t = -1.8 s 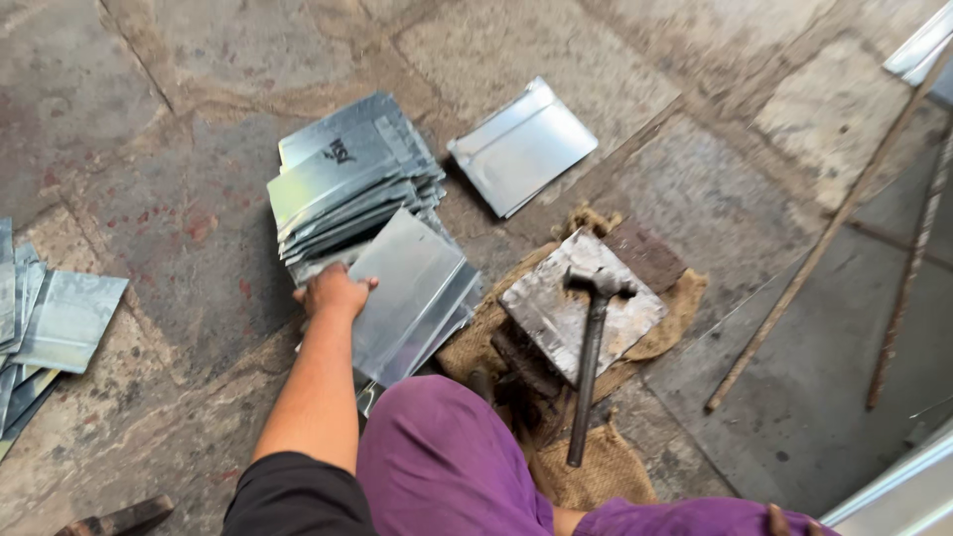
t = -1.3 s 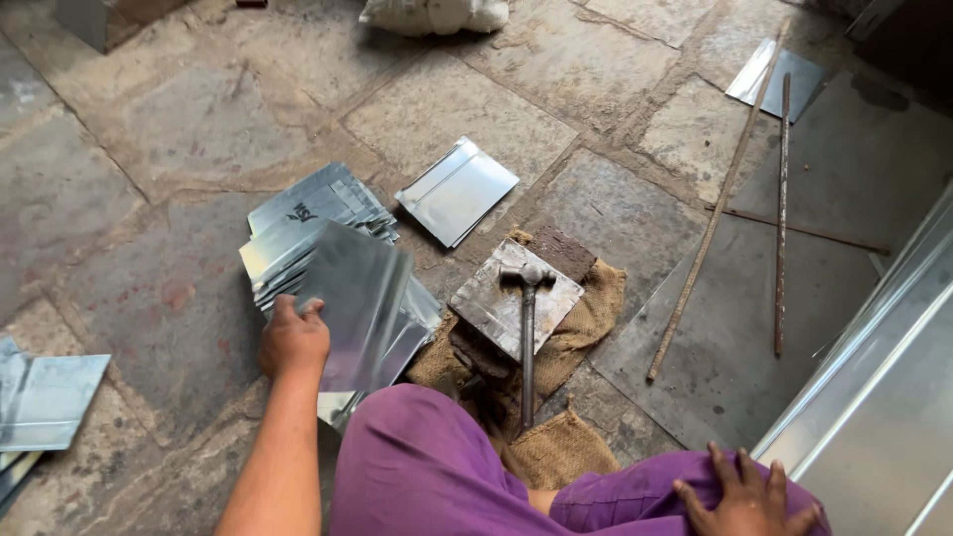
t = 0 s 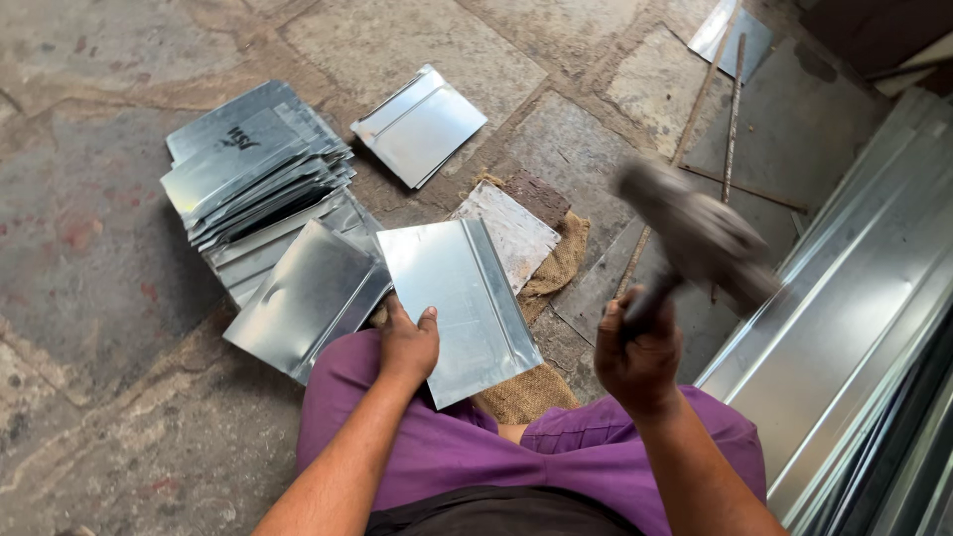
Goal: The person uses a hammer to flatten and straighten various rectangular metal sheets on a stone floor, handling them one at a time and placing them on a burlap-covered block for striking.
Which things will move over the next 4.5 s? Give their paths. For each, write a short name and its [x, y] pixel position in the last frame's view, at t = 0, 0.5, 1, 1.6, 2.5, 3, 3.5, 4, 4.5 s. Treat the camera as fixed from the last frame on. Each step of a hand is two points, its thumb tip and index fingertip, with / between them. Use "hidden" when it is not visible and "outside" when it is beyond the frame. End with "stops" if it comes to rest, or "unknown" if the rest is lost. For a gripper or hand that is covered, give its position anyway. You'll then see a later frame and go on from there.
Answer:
ball-peen hammer: [677, 265] [594, 166] [543, 222] [531, 238] [769, 173] [569, 186] [536, 247] [573, 261] [786, 318]
rectangular galvanized metal sheet with a ridged edge: [456, 308] [457, 313] [453, 311] [457, 299] [459, 297] [457, 287] stops
left hand: [430, 310]/[397, 289] [430, 314]/[396, 292] [433, 315]/[383, 285] [444, 309]/[387, 283] [443, 303]/[389, 280] [442, 294]/[390, 273] [441, 290]/[390, 270] stops
right hand: [605, 307]/[614, 308] [582, 262]/[583, 259] [554, 291]/[558, 275] [554, 296]/[559, 282] [653, 238]/[661, 244] [583, 274]/[587, 266] [561, 303]/[566, 286] [575, 317]/[580, 301] [631, 304]/[638, 302]

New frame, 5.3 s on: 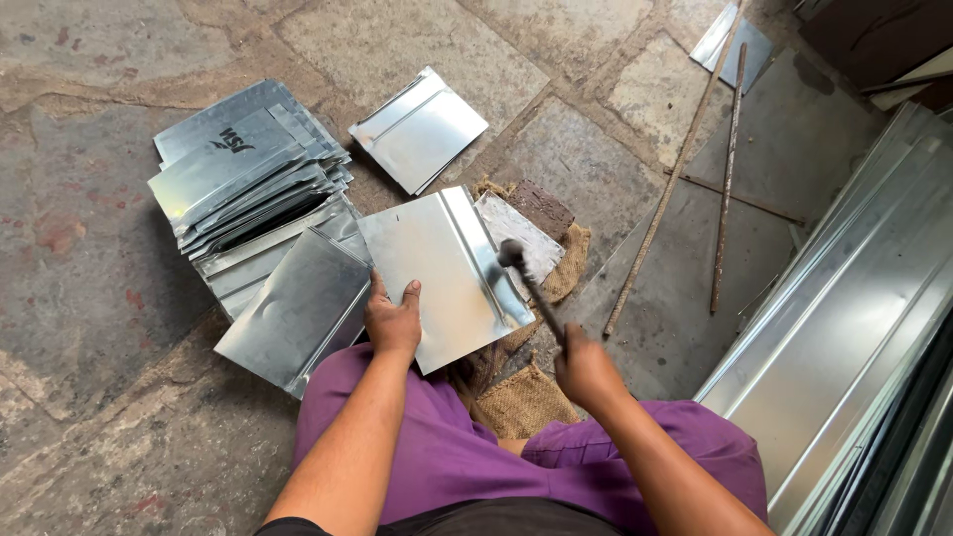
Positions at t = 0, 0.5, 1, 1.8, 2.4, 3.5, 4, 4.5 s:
ball-peen hammer: [533, 292] [701, 353] [842, 329] [653, 330] [660, 334] [657, 346] [631, 323] [624, 312]
rectangular galvanized metal sheet with a ridged edge: [444, 275] [438, 277] [437, 276] [436, 272] [437, 272] [436, 261] stops
left hand: [418, 284]/[374, 270] [412, 284]/[367, 274] [409, 283]/[369, 273] [408, 278]/[368, 271] [408, 279]/[368, 274] [444, 287]/[366, 272] stops
right hand: [569, 338]/[575, 328] [617, 335]/[623, 334] [654, 324]/[661, 318] [613, 351]/[615, 344] [617, 362]/[620, 364] [612, 366]/[622, 332] [601, 359]/[609, 330] [604, 355]/[617, 326]

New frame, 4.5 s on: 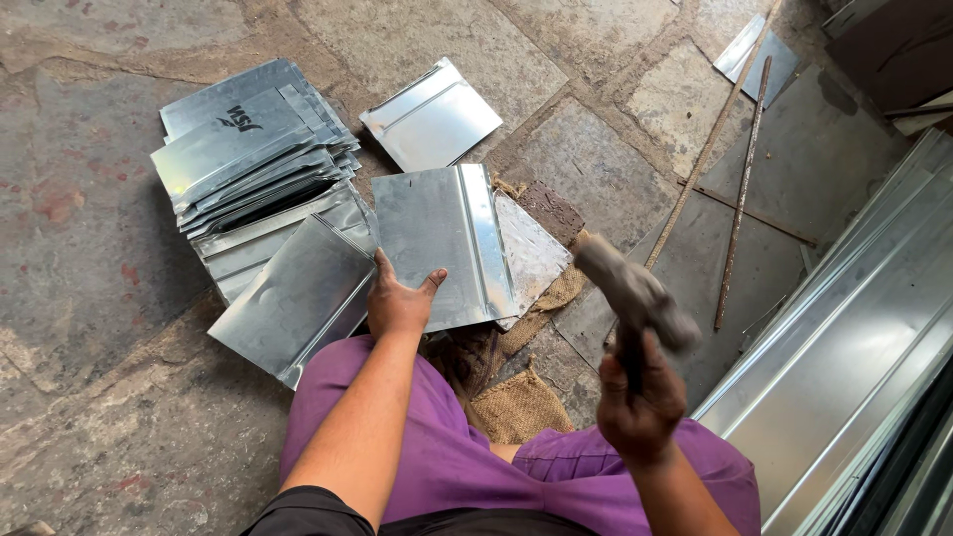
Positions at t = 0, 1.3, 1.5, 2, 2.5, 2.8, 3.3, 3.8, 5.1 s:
ball-peen hammer: [633, 320] [539, 316] [586, 255] [555, 291] [538, 301] [664, 238] [585, 243] [564, 271] [607, 229]
rectangular galvanized metal sheet with a ridged edge: [442, 247] [445, 252] [446, 254] [449, 257] [449, 255] [449, 256] [448, 258] [452, 265] [448, 272]
left hand: [449, 273]/[370, 250] [449, 279]/[375, 248] [448, 279]/[375, 249] [448, 280]/[377, 248] [449, 279]/[379, 248] [448, 279]/[378, 248] [446, 282]/[379, 250] [445, 288]/[381, 252] [442, 295]/[378, 256]
right hand: [608, 362]/[624, 334] [555, 334]/[558, 316] [589, 300]/[596, 273] [561, 325]/[564, 301] [545, 332]/[547, 316] [643, 312]/[658, 271] [591, 295]/[594, 271] [567, 314]/[567, 295] [606, 291]/[615, 257]

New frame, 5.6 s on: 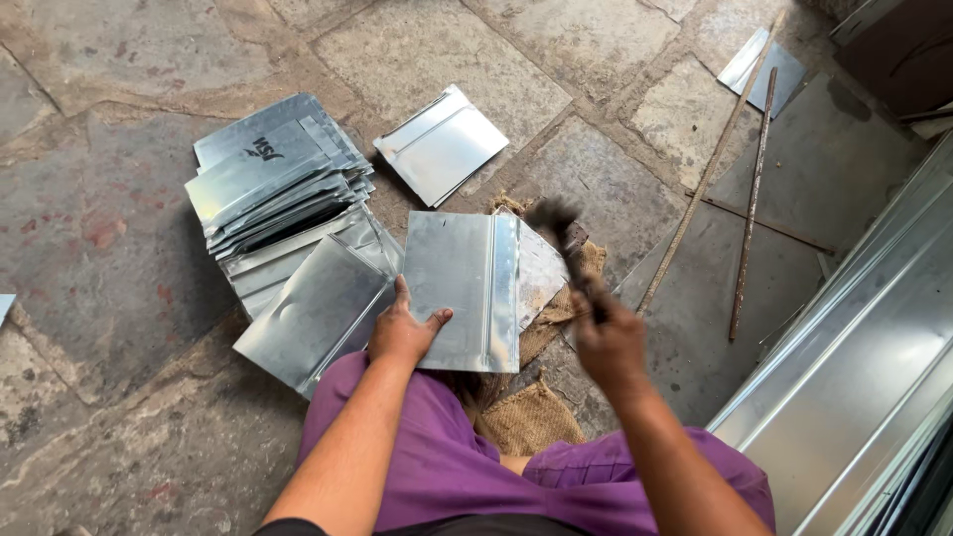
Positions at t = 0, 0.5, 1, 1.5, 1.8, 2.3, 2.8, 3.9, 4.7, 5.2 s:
ball-peen hammer: [572, 261] [544, 285] [573, 292] [698, 287] [555, 250] [543, 279] [607, 280] [672, 239] [556, 241] [604, 247]
rectangular galvanized metal sheet with a ridged edge: [460, 290] [461, 294] [463, 292] [463, 295] [462, 296] [460, 299] [466, 304] [465, 307] [465, 314] [469, 307]
right hand: [576, 304]/[579, 286] [555, 313]/[554, 300] [570, 320]/[572, 312] [631, 310]/[642, 280] [561, 292]/[562, 283] [558, 300]/[562, 284] [590, 309]/[597, 289] [628, 274]/[648, 242] [565, 272]/[573, 251] [587, 272]/[587, 258]

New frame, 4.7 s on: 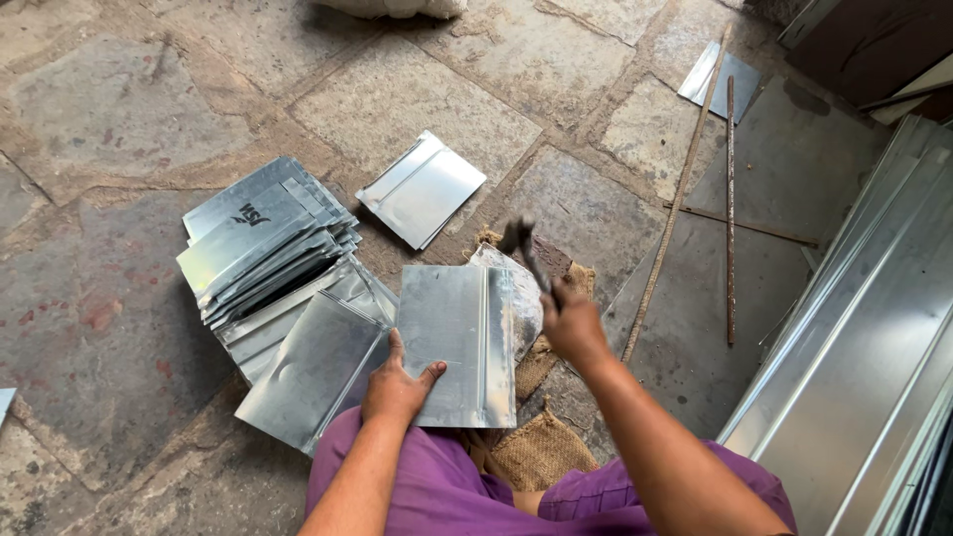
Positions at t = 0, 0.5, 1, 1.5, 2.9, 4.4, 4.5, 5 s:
ball-peen hammer: [533, 264] [574, 265] [726, 190] [575, 172] [626, 290] [531, 257] [553, 267] [533, 284]
right hand: [546, 293]/[551, 271] [561, 290]/[560, 277] [619, 261]/[627, 231] [576, 246]/[576, 223] [581, 303]/[572, 291] [544, 304]/[545, 288] [547, 308]/[552, 279] [547, 315]/[549, 288]

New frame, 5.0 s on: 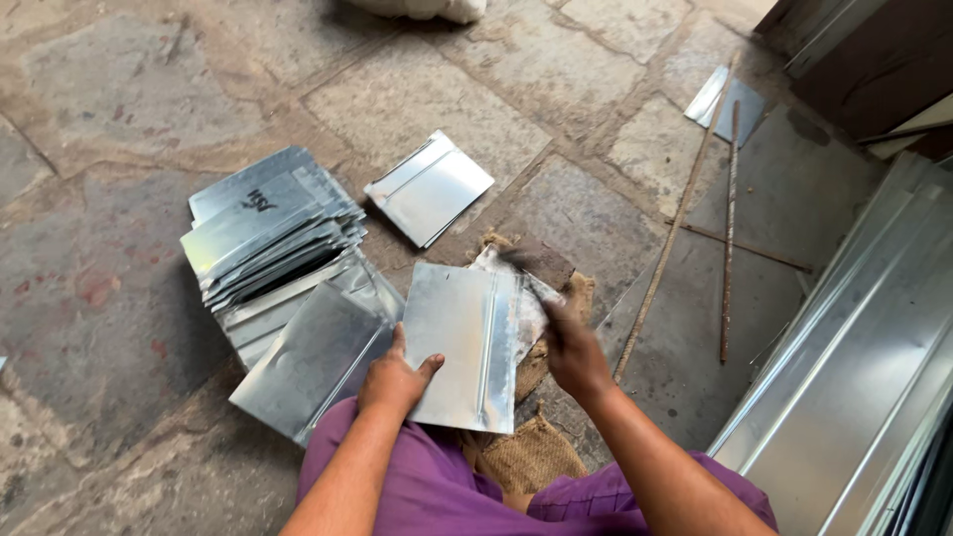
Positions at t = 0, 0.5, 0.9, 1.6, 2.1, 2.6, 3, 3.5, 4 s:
ball-peen hammer: [536, 287] [520, 281] [534, 265] [548, 281] [539, 295] [605, 411] [608, 409] [617, 394] [868, 440]
rectangular galvanized metal sheet with a ridged edge: [459, 345] [459, 348] [459, 347] [466, 350] [460, 353] [479, 321] [522, 292] [474, 322] [473, 288]
left hand: [444, 359]/[395, 324] [444, 360]/[394, 326] [446, 359]/[396, 324] [447, 361]/[398, 327] [442, 365]/[390, 329] [438, 315]/[436, 320] [431, 289]/[439, 289] [458, 338]/[410, 331] [456, 301]/[410, 297]
right hand: [549, 319]/[552, 293] [539, 318]/[541, 292] [541, 312]/[542, 286] [552, 324]/[553, 297] [550, 335]/[552, 314] [595, 412]/[599, 423] [600, 413]/[603, 425] [603, 415]/[605, 409] [768, 390]/[822, 388]

